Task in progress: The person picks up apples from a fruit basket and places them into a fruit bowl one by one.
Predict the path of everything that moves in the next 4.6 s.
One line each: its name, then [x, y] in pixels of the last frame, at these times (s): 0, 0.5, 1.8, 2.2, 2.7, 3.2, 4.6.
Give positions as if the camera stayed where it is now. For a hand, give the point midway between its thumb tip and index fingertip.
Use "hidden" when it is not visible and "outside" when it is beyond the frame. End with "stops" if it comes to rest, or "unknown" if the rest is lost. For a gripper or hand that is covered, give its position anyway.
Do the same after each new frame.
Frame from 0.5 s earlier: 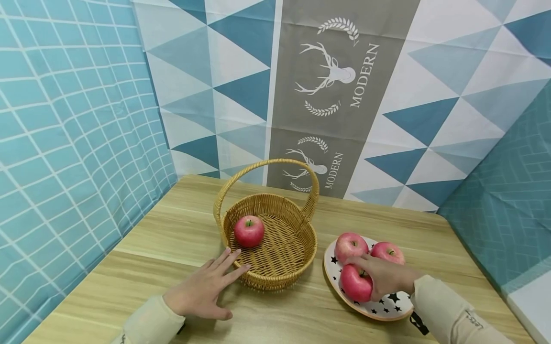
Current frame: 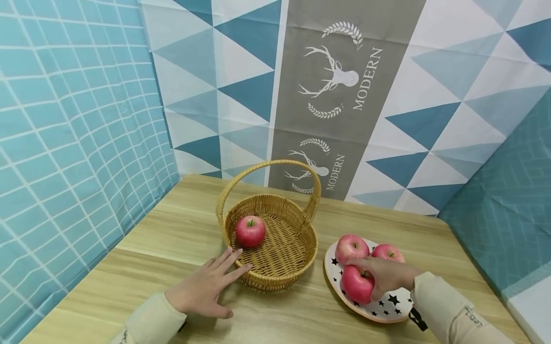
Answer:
right hand: [354, 286] [355, 267] [337, 246] [327, 244] [310, 244] [289, 234] [246, 227]

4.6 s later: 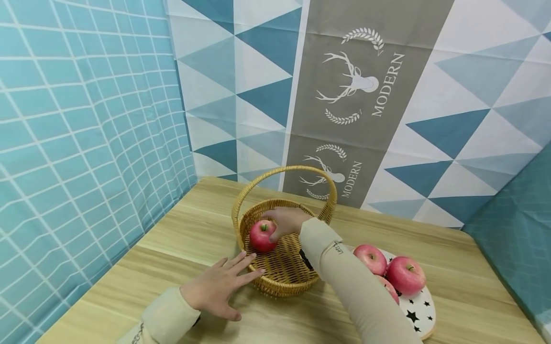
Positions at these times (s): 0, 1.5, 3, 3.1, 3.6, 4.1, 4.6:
red apple: [263, 236] [260, 237] [275, 236] [276, 237] [287, 238] [304, 243] [335, 246]
right hand: [259, 231] [252, 238] [269, 238] [270, 238] [282, 242] [302, 247] [331, 249]

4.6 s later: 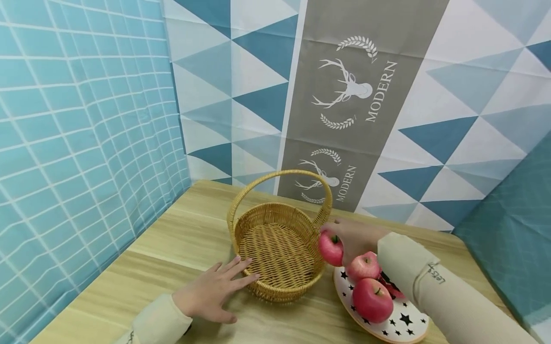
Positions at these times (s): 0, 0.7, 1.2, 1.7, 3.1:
red apple: [331, 248] [385, 267] [417, 277] [425, 283] [422, 311]
right hand: [328, 252] [384, 274] [416, 284] [424, 290] [416, 315]

